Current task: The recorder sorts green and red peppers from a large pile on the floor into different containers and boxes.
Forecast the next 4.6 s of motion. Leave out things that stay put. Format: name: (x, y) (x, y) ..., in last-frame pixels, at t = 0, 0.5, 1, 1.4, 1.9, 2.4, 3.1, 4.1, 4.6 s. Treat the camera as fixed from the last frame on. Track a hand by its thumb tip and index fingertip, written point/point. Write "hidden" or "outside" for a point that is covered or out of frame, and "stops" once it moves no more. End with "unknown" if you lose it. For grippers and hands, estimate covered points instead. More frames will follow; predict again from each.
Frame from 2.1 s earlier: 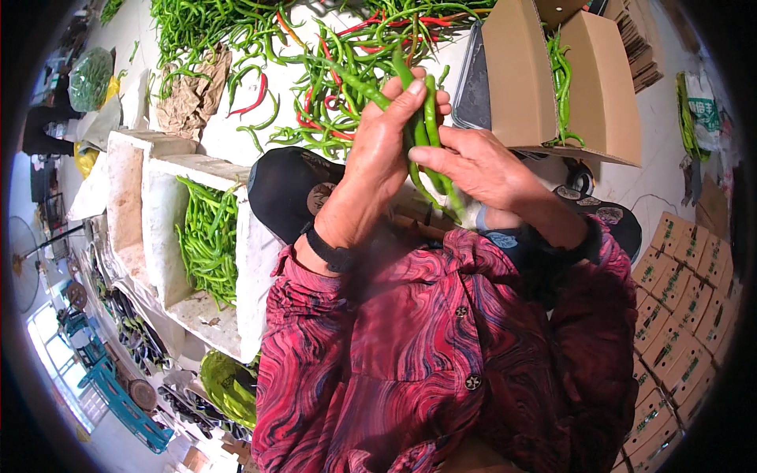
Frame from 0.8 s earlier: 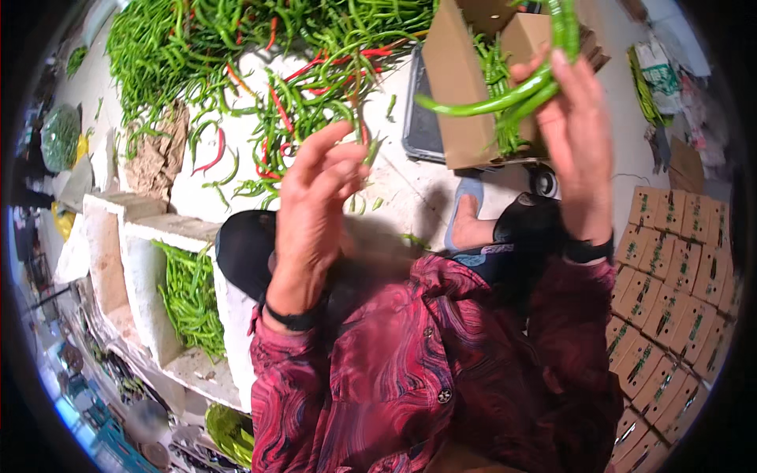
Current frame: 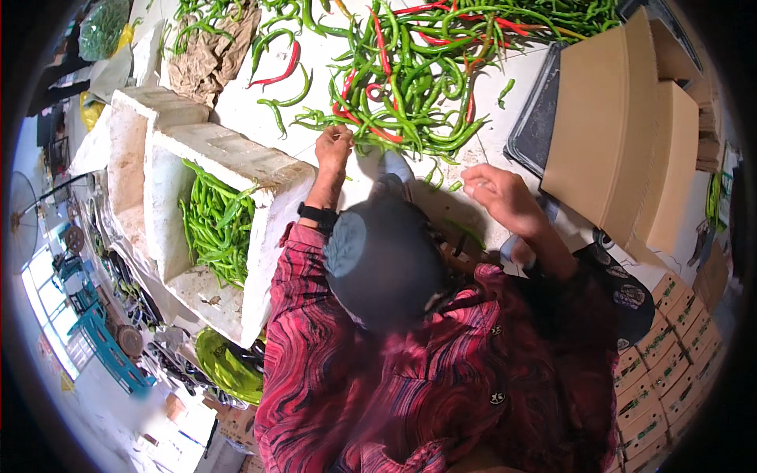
green pepper: hidden hidden (443, 100) (222, 165) hidden hidden hidden hidden hidden
small handful of green peppers: hidden (398, 88) (384, 90) (383, 94) (328, 110) (354, 126) (321, 118) hidden hidden
curved red pepper: (376, 130) (376, 130) (376, 130) (376, 130) (376, 130) (397, 123) (400, 132) (420, 69) (404, 74)
left hand: (353, 128)/(352, 126) (395, 102)/(385, 98) (396, 109)/(390, 113) (395, 118)/(390, 114) (335, 121)/(330, 111) (361, 138)/(354, 133) (334, 127)/(334, 125) (306, 83)/(297, 74) (376, 100)/(358, 87)
right hand: (474, 191)/(471, 181) (441, 95)/(439, 97) (447, 94)/(443, 90) (320, 160)/(316, 142) (428, 131)/(430, 128) (429, 121)/(428, 113) (428, 154)/(421, 139) (447, 111)/(450, 112) (428, 106)/(428, 98)

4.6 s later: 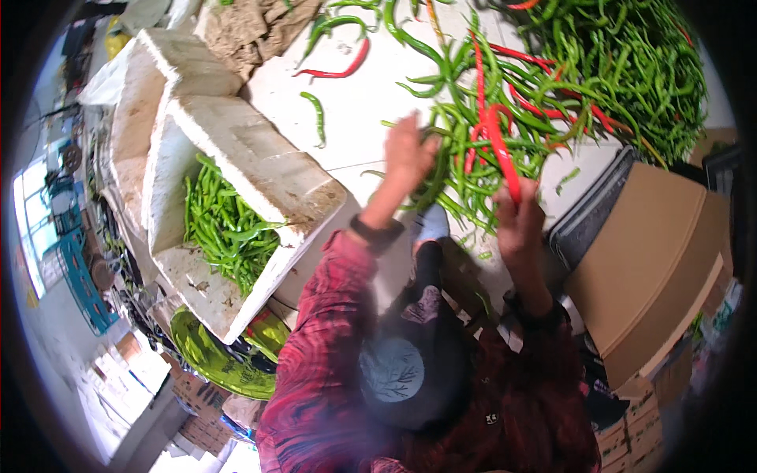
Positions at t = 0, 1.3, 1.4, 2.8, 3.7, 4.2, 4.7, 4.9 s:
curved red pepper: (502, 154) (373, 90) stops
long red pepper: (480, 78) (480, 78) (480, 78) (509, 140) (508, 161) (432, 97) (361, 92) (361, 92)
bent red pepper: (437, 139) (437, 139) (437, 139) (500, 171) (475, 157) (405, 112) (347, 118) (347, 118)
small curled red pepper: (441, 147) (441, 147) (441, 147) (441, 147) hidden hidden (453, 151) (456, 158)
green-orange pepper: hidden hidden hidden (553, 161) (553, 161) (553, 161) (539, 153) (537, 159)
left hand: (443, 144)/(427, 121) (246, 215)/(236, 192) (261, 220)/(253, 194) (498, 184)/(491, 186) (469, 195)/(466, 180) (426, 152)/(424, 137) (453, 169)/(457, 163) (458, 172)/(460, 167)
right hand: (506, 192)/(510, 184) (499, 194)/(509, 177) (499, 195)/(508, 178) (490, 211)/(498, 209) (473, 235)/(490, 235) (481, 206)/(487, 205) (523, 173)/(541, 170) (520, 181)/(531, 178)

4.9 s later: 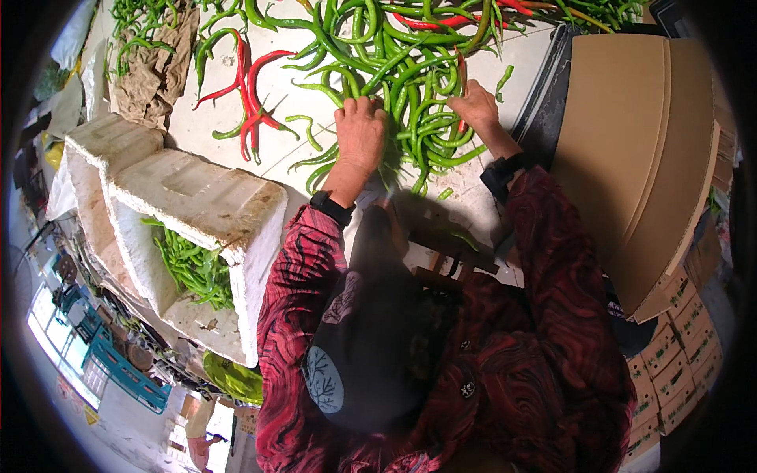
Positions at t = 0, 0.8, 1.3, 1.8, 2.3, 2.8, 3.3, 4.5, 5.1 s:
small curled red pepper: (372, 108) (388, 130) hidden hidden hidden hidden hidden hidden hidden
green-orange pepper: (461, 73) (492, 75) (283, 97) (273, 93) hidden hidden hidden hidden hidden
bunch of long green peppers: hidden hidden hidden (361, 103) (350, 94) (278, 70) hidden (475, 359) (500, 298)
long green pepper: hidden hidden hidden hidden hidden hidden hidden (574, 362) (649, 368)
left hand: (375, 122)/(377, 116) (377, 139)/(383, 134) (293, 154)/(286, 138) (373, 119)/(334, 111) (380, 111)/(353, 103) (320, 109)/(307, 74) unknown
right hand: (452, 102)/(465, 95) (476, 77)/(483, 82) (360, 171)/(363, 146) (409, 150)/(409, 142) (418, 184)/(413, 174) (417, 172)/(414, 159) (470, 302)/(421, 237) (594, 372)/(578, 352) (673, 384)/(674, 339)

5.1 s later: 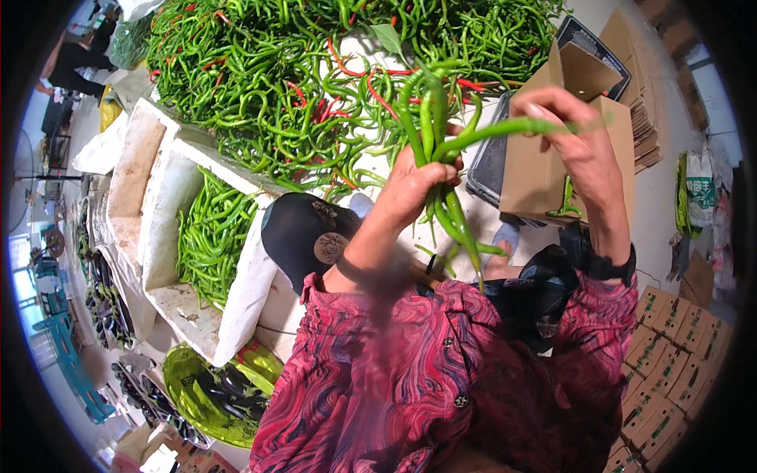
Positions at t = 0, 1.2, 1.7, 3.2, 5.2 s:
bunch of long green peppers: (433, 148) (410, 150) (418, 171) (422, 176) (439, 160)
hooked green pepper: hidden (477, 249) (492, 257) (482, 230) (616, 163)
left hand: (451, 173)/(456, 134) (425, 158)/(435, 117) (410, 145)/(423, 127) (418, 146)/(429, 139) (443, 148)/(450, 139)
right hand: (530, 108)/(518, 107) (510, 162)/(500, 148) (474, 213)/(456, 222) (600, 169)/(597, 169) (614, 145)/(609, 145)

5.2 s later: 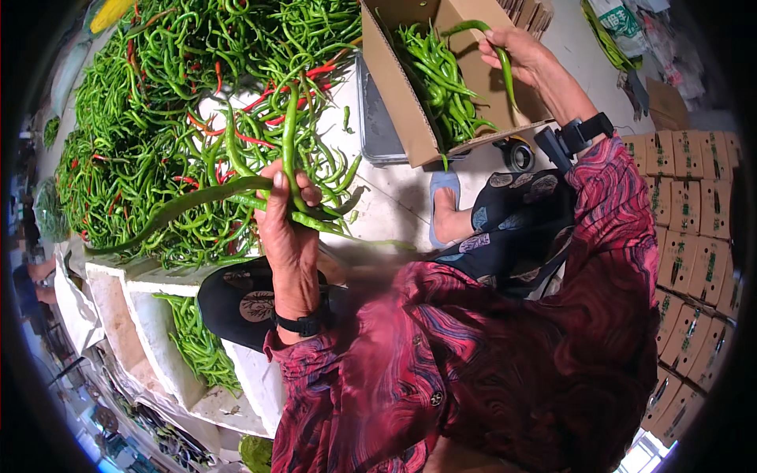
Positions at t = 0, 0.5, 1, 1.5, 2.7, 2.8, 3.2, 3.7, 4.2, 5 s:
bunch of long green peppers: (282, 189) (298, 189) (312, 191) (331, 182) (278, 188) (284, 184) (295, 179) (305, 181) (299, 183) (330, 188)
pair of green peppers: hidden hidden (361, 167) (415, 146) (529, 45) (512, 63) (461, 95) hidden hidden hidden
left hand: (274, 178)/(283, 161) (293, 172)/(304, 157) (325, 173)/(335, 165) (363, 185)/(360, 167) (302, 173)/(309, 159) (311, 171)/(318, 158) (322, 170)/(328, 160) (334, 172)/(339, 163) (328, 173)/(333, 163) (321, 162)/(359, 137)
right hand: (485, 33)/(479, 37) (455, 80)/(449, 82) (355, 148)/(349, 160) (408, 84)/(388, 96) outside (503, 6)/(494, 7) (456, 57)/(466, 59) (443, 142)/(436, 133) (453, 104)/(446, 98) (371, 213)/(373, 191)

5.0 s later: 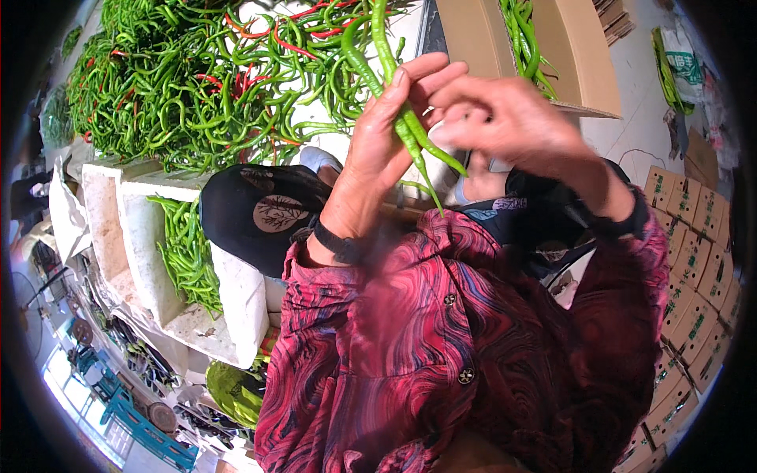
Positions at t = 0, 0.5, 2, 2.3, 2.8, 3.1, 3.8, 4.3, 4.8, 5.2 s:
bunch of long green peppers: (396, 101) (563, 35) hidden hidden hidden hidden hidden hidden hidden hidden
bunch of curly green peppers: hidden hidden (338, 92) (339, 95) (300, 79) (254, 58) (179, 38) (262, 98) (253, 89) (276, 82)
long wavy green pepper: hidden hidden hidden hidden hidden hidden (395, 38) outside outside outside
left hand: (398, 68)/(441, 58) (439, 152)/(456, 117) (348, 95)/(340, 99) (352, 100)/(349, 101) (314, 96)/(312, 86) (260, 71)/(268, 55) (157, 76)/(225, 27) (249, 120)/(295, 97) (234, 112)/(269, 76) (261, 102)/(292, 85)
right hand: (443, 139)/(443, 118) (556, 48)/(543, 31) (373, 96)/(374, 88) (363, 109)/(364, 106) (335, 97)/(336, 95) (347, 54)/(341, 59) (369, 23)/outside outside outside outside

